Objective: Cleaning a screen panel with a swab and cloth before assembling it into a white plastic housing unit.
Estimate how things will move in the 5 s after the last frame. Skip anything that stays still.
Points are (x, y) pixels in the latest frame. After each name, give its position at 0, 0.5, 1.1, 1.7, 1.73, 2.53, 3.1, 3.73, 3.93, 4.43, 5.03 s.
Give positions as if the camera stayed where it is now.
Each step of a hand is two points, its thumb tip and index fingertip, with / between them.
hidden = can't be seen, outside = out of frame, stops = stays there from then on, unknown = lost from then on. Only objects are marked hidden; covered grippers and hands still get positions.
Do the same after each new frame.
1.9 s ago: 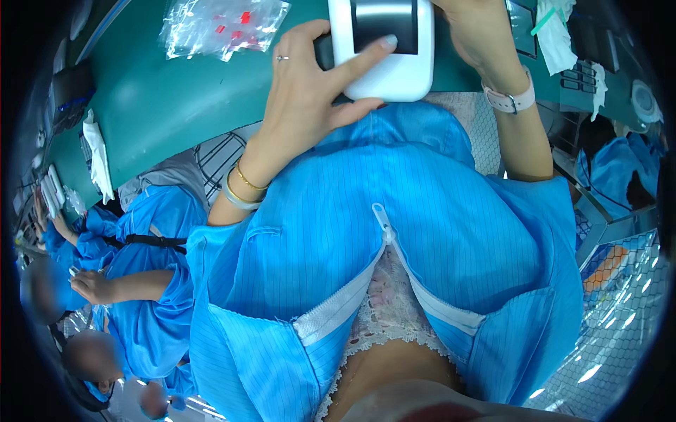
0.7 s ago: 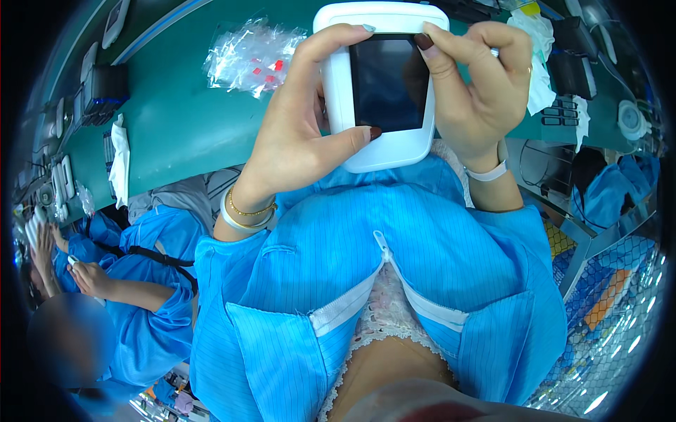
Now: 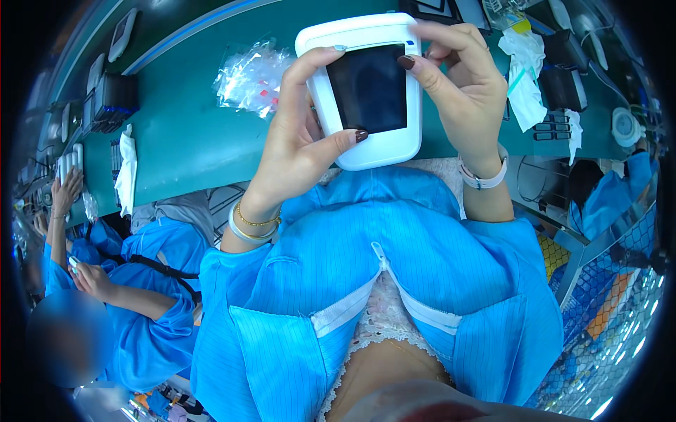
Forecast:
white plastic housing with display: (362, 91) (362, 76) (367, 61) (370, 92) (369, 92) (322, 90) (329, 103) (328, 112) (333, 105) (321, 90) (326, 150)
black-bordered screen panel with clear film: (369, 89) (374, 95) (378, 87) (382, 79) (380, 78) (319, 76) (324, 90) (328, 99) (333, 93) (315, 77) (328, 138)
green cleaning swab: (517, 82) (517, 82) (517, 82) (517, 82) (517, 82) (517, 82) (517, 82) (517, 82) (517, 82) (517, 82) (498, 77)
left hand: (363, 136)/(328, 48) (341, 133)/(363, 81) (338, 120)/(376, 92) (366, 129)/(351, 40) (364, 130)/(349, 42) (319, 127)/(286, 37) (325, 145)/(285, 46) (333, 157)/(288, 47) (329, 149)/(282, 49) (311, 127)/(261, 36) (327, 191)/(290, 90)
right hand: (412, 66)/(413, 34) (432, 69)/(421, 57) (432, 68)/(427, 63) (420, 46)/(409, 34) (418, 48)/(408, 35) (362, 122)/(363, 109) (398, 220)/(389, 207) (388, 191)/(402, 176) (397, 136)/(408, 118) (369, 219)/(379, 171) (511, 80)/(502, 69)

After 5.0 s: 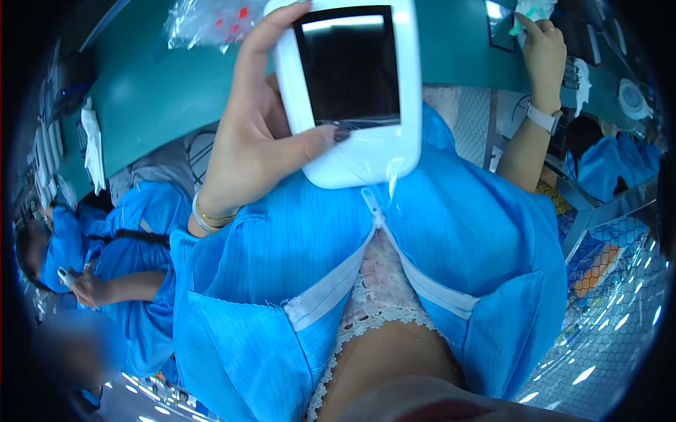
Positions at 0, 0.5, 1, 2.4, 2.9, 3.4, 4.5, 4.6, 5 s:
white plastic housing with display: (348, 82) (367, 119) (362, 133) (374, 143) (365, 143) (365, 143) (358, 140) (354, 141) (351, 139)
black-bordered screen panel with clear film: (350, 66) (367, 103) (364, 119) (377, 126) (369, 125) (369, 124) (363, 121) (359, 122) (355, 121)
green cleaning swab: (521, 24) (586, 36) (491, 78) (456, 107) (446, 114) (462, 111) (477, 91) (474, 87) (438, 103)
left hand: (351, 134)/(294, 9) (368, 172)/(305, 35) (351, 186)/(300, 55) (350, 190)/(287, 56) (346, 191)/(288, 57) (341, 192)/(284, 59) (340, 187)/(283, 55) (337, 188)/(280, 59) (334, 187)/(273, 55)
right hand: (536, 31)/(527, 18) (569, 35)/(563, 17) (463, 75)/(434, 59) (514, 90)/(471, 92) (502, 88)/(460, 97) (511, 85)/(477, 93) (525, 77)/(499, 81) (524, 77)/(498, 79) (494, 79)/(454, 84)

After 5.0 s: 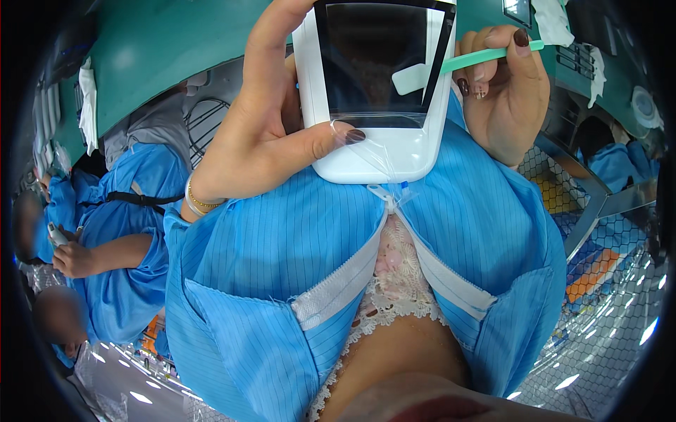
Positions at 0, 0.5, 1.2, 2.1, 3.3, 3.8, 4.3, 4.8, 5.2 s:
white plastic housing with display: (375, 81) (364, 80) (355, 78) (351, 74) (348, 72) (379, 82) (391, 71) (345, 60) (343, 67)
black-bordered screen panel with clear film: (382, 61) (371, 60) (363, 58) (359, 54) (350, 51) (382, 62) (392, 59) (342, 47) (340, 56)
green cleaning swab: (470, 60) (480, 59) (458, 52) (447, 50) (475, 69) (518, 70) (592, 37) hidden hidden
left hand: (348, 136)/outside (341, 139)/outside (338, 131)/outside (326, 131)/outside (351, 133)/outside (367, 139)/outside (359, 131)/outside (322, 123)/outside (320, 123)/outside
right hand: (531, 46)/(492, 41) (533, 36)/(509, 41) (513, 27)/(478, 31) (505, 24)/(467, 28) (562, 100)/(521, 67) (578, 116)/(549, 77) (607, 49)/(589, 23) unknown

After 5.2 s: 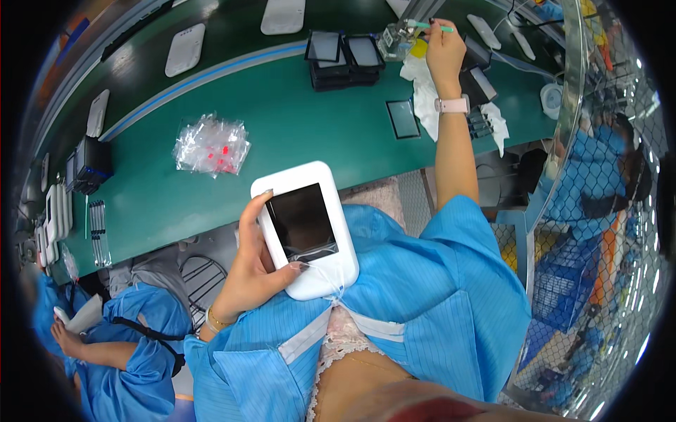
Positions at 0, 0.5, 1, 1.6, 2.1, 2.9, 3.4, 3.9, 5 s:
green cleaning swab: (431, 26) (460, 96) (382, 166) (360, 200) (356, 201) (362, 202) (361, 197) (361, 192) (441, 128)
left hand: (299, 268)/(262, 187) (300, 268)/(265, 182) (301, 261)/(254, 180) (296, 260)/(248, 179) (298, 260)/(246, 180) (301, 263)/(254, 181) (295, 260)/(245, 179) (292, 262)/(244, 178) (291, 264)/(250, 180)
right hand: (435, 22)/(430, 24) (458, 91)/(454, 96) (425, 150)/(399, 153) (387, 175)/(364, 190) (383, 176)/(361, 189) (392, 178)/(368, 191) unknown

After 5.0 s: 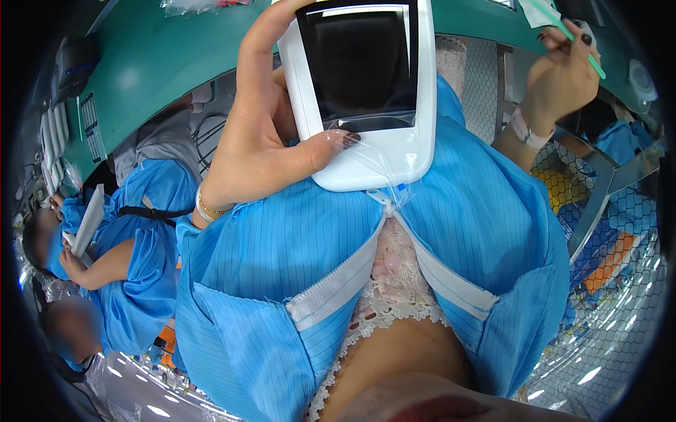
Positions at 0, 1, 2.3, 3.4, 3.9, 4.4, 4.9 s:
white plastic housing with display: (361, 82) (356, 16) hidden hidden hidden hidden hidden
black-bordered screen panel with clear film: (360, 62) outside hidden hidden hidden hidden hidden
green cleaning swab: (564, 31) (554, 43) stops
left hand: (335, 134)/(278, 0) (345, 85)/outside unknown
right hand: (574, 40)/(568, 20) (424, 75)/outside unknown

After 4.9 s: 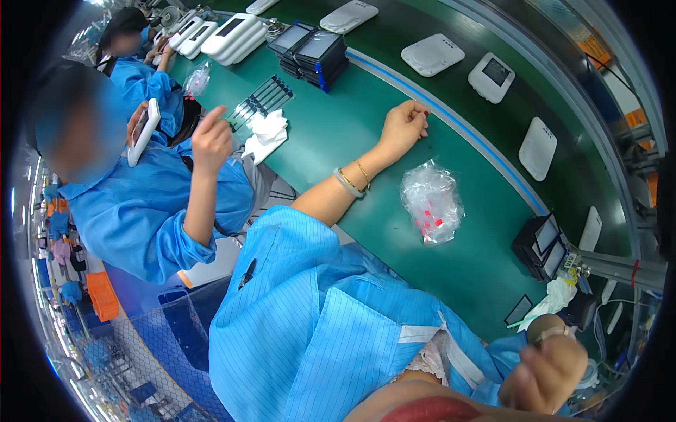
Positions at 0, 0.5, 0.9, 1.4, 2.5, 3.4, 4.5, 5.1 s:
white plastic housing with display: (432, 55) (432, 55) (432, 55) (432, 55) (432, 55) (434, 20) (526, 289) (512, 252)
left hand: (428, 114)/(434, 115) (434, 110)/(438, 110) (433, 72)/(437, 71) (435, 65)/(438, 64) (418, 54)/(418, 48) (427, 39)/(411, 6) (506, 244)/(512, 240) (478, 204)/(485, 196)
right hand: (502, 384)/(518, 366) outside outside outside/(565, 420) (442, 369)/(440, 372) (445, 357)/(447, 359) (483, 279)/(497, 275) (481, 240)/(486, 244)

